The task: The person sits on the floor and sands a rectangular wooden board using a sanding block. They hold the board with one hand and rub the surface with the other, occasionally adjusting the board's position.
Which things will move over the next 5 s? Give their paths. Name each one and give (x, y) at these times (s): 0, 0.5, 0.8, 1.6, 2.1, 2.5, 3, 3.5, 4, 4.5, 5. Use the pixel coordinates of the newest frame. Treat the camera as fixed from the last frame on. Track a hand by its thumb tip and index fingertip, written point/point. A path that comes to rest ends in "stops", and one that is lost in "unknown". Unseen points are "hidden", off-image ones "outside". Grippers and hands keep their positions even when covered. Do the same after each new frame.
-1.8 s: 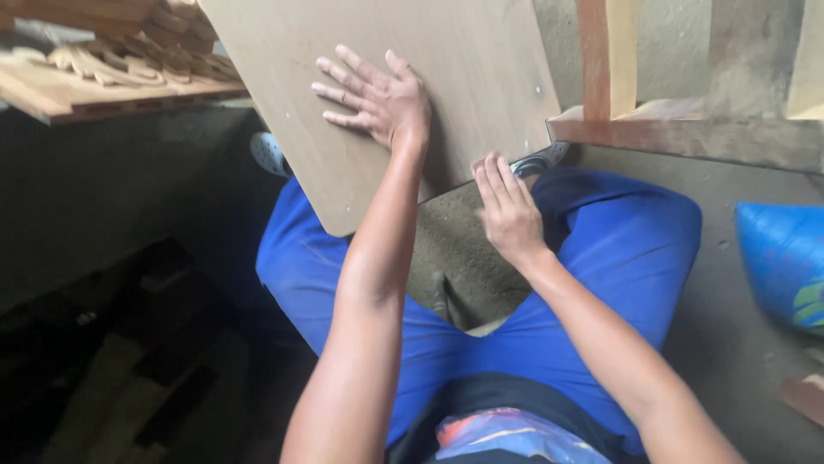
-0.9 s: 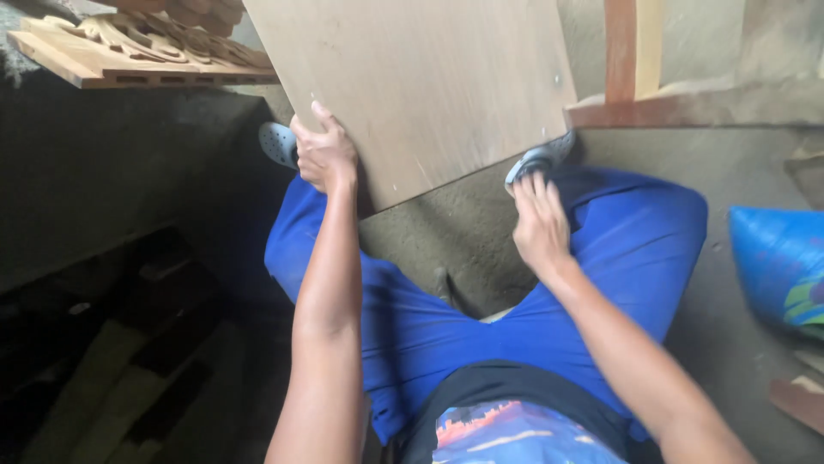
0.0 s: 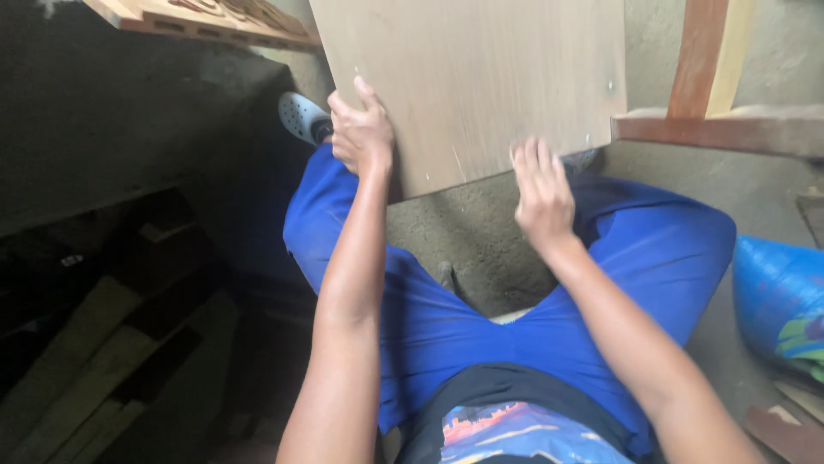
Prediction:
wooden chair with plywood seat: (489, 58) (497, 44) (515, 52) (592, 49) (620, 34) (619, 39) (599, 38) (604, 34) stops
small reddish sandpaper piece: (528, 147) (610, 137) (662, 131) (626, 167) (599, 132) (590, 101) (584, 84) (607, 109) (621, 102) (609, 132) (623, 124)
left hand: (359, 81)/(342, 94) (359, 83)/(351, 107) (384, 107)/(381, 137) (590, 188)/(623, 166) (588, 153)/(607, 148) (570, 140)/(595, 110) (566, 101)/(586, 92) (590, 114)/(609, 114) (613, 140)/(626, 141) (584, 147)/(602, 146) (618, 151)/(634, 152)
right hand: (535, 171)/(521, 140) (593, 183)/(583, 168) (681, 140)/(667, 129) (643, 165)/(644, 151) (699, 143)/(701, 131) (687, 131)/(686, 125) (675, 122)/(665, 132) (672, 124)/(665, 139) (683, 124)/(675, 126) (680, 117)/(683, 116) (678, 114)/(677, 124)

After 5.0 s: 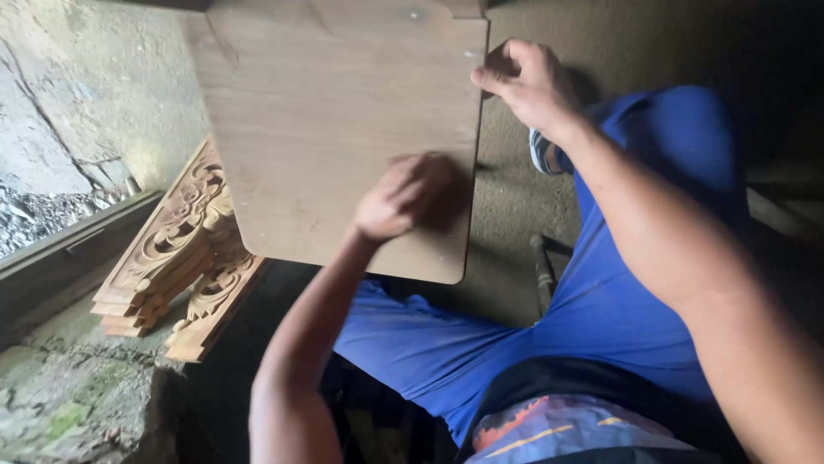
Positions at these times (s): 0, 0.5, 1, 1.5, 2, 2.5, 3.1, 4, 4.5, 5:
wooden chair with plywood seat: (348, 116) (352, 114) (355, 115) (354, 115) (354, 114) (353, 121) (352, 124) (342, 147) (322, 154) (347, 163)
small reddish sandpaper piece: (418, 169) (421, 154) (408, 163) (471, 144) (395, 155) (443, 155) (387, 176) (495, 199) (354, 124) (375, 166)
left hand: (440, 187)/(455, 171) (424, 183)/(438, 162) (428, 183)/(446, 162) (472, 176)/(492, 161) (418, 186)/(434, 165) (448, 180)/(465, 166) (413, 202)/(425, 183) (493, 212)/(504, 195) (288, 239)/(264, 255) (292, 244)/(275, 268)
right hand: (476, 75)/(492, 75) (472, 78)/(490, 70) (474, 79)/(496, 71) (476, 82)/(492, 67) (476, 79)/(490, 65) (471, 83)/(499, 73) (474, 81)/(496, 68) (474, 108)/(485, 82) (375, 143)/(371, 137) unknown

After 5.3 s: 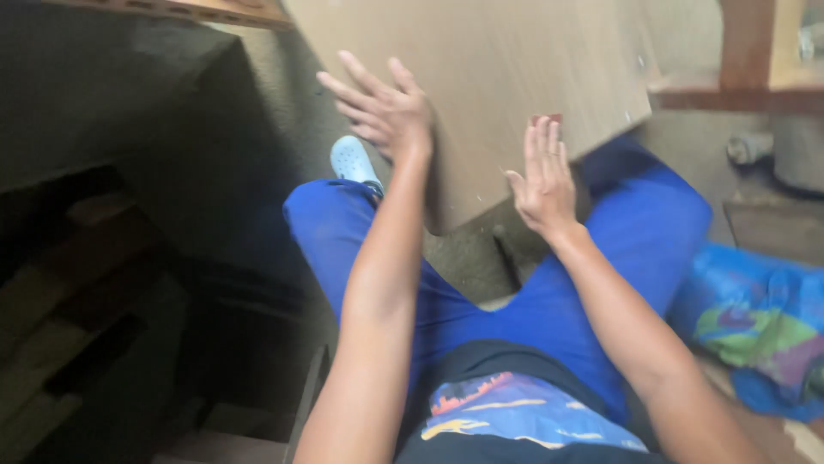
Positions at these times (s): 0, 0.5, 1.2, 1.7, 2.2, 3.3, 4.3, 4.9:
wooden chair with plywood seat: (496, 58) (499, 55) (496, 61) (497, 57) (501, 56) (503, 69) (504, 76) (495, 71)
small reddish sandpaper piece: (546, 122) (546, 132) (546, 84) (545, 123) (541, 139) (562, 99) (575, 110) (574, 112)
right hand: (506, 159)/(530, 115) (509, 157)/(536, 109) (516, 143)/(536, 96) (512, 161)/(533, 115) (506, 171)/(527, 124) (525, 157)/(549, 107) (525, 178)/(559, 115) (533, 172)/(563, 115)

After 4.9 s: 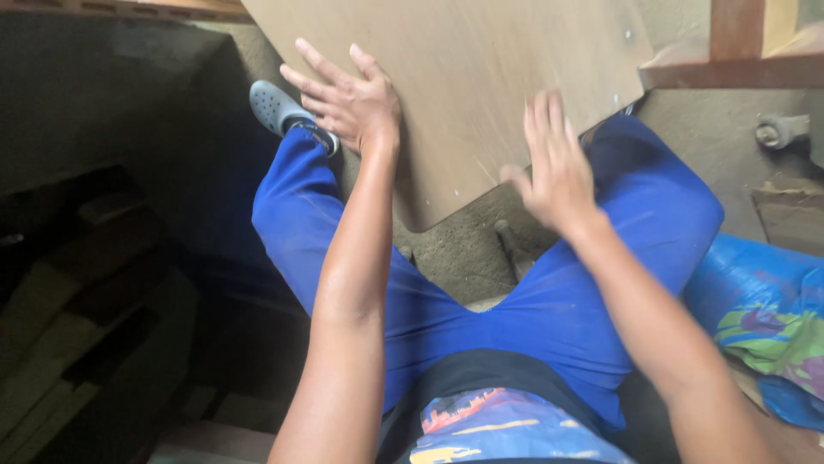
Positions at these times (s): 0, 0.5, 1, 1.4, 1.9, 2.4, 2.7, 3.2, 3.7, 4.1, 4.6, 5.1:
wooden chair with plywood seat: (470, 58) (466, 53) (474, 65) (471, 67) (469, 73) (470, 66) (473, 68) (478, 41) (475, 54) (461, 66) (471, 80) (466, 76)
small reddish sandpaper piece: (543, 101) (546, 144) (534, 89) (511, 79) (505, 119) (500, 153) (497, 172) (576, 196) (641, 216) (547, 117) (531, 196) (518, 163)
left hand: (353, 51)/(296, 47) (353, 53)/(295, 49) (355, 56)/(297, 52) (353, 55)/(294, 52) (351, 55)/(294, 53) (351, 54)/(291, 52) (350, 57)/(291, 56) (358, 116)/(335, 118) (326, 100)/(308, 106) (321, 103)/(307, 112) stops
right hand: (501, 168)/(533, 104) (497, 186)/(530, 129) (486, 174)/(520, 105) (469, 165)/(501, 100) (461, 135)/(479, 70) (439, 114)/(459, 54) (516, 199)/(498, 183) (778, 41)/(806, 28) (676, 207)/(689, 204) (536, 144)/(539, 112) (541, 217)/(531, 195) (530, 190)/(509, 154)

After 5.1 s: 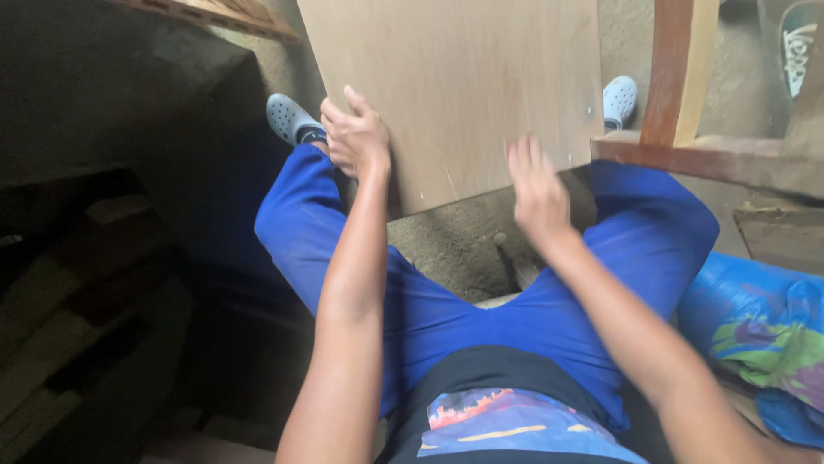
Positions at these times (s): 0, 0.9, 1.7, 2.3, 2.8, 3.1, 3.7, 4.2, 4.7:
wooden chair with plywood seat: (476, 71) (474, 72) (475, 57) (480, 51) (477, 57) (486, 58) (479, 50) (472, 50) (475, 44)
small reddish sandpaper piece: (523, 147) (517, 213) (499, 40) (490, 159) (491, 153) (495, 116) outside outside outside
right hand: (534, 172)/(514, 138) (539, 233)/(516, 200) (474, 113)/(489, 70) (465, 193)/(484, 145) (463, 187)/(481, 140) (470, 160)/(488, 116) (481, 17)/outside outside outside

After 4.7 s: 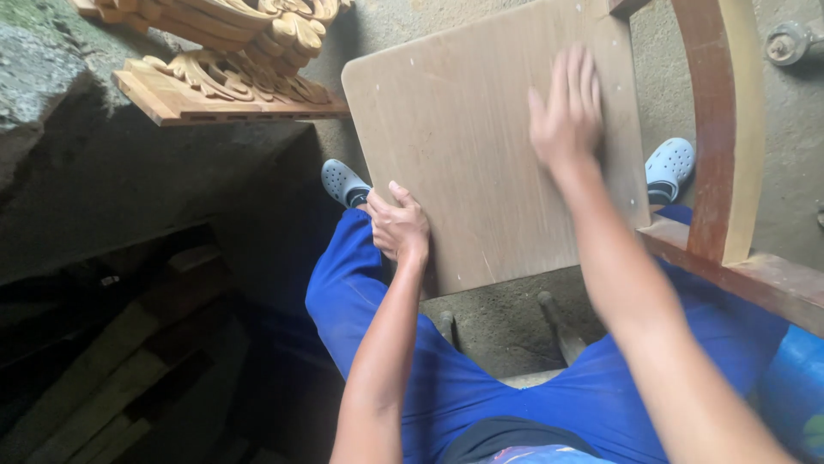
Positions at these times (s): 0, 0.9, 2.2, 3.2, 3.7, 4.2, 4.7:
small reddish sandpaper piece: (573, 58) (587, 74) hidden (609, 194) (592, 229) (567, 214) (559, 185)
right hand: (533, 99)/(561, 63) (590, 96)/(580, 59) (590, 68)/(610, 42) (562, 203)/(606, 171) (547, 244)/(586, 205) (521, 248)/(557, 202) (514, 233)/(548, 185)

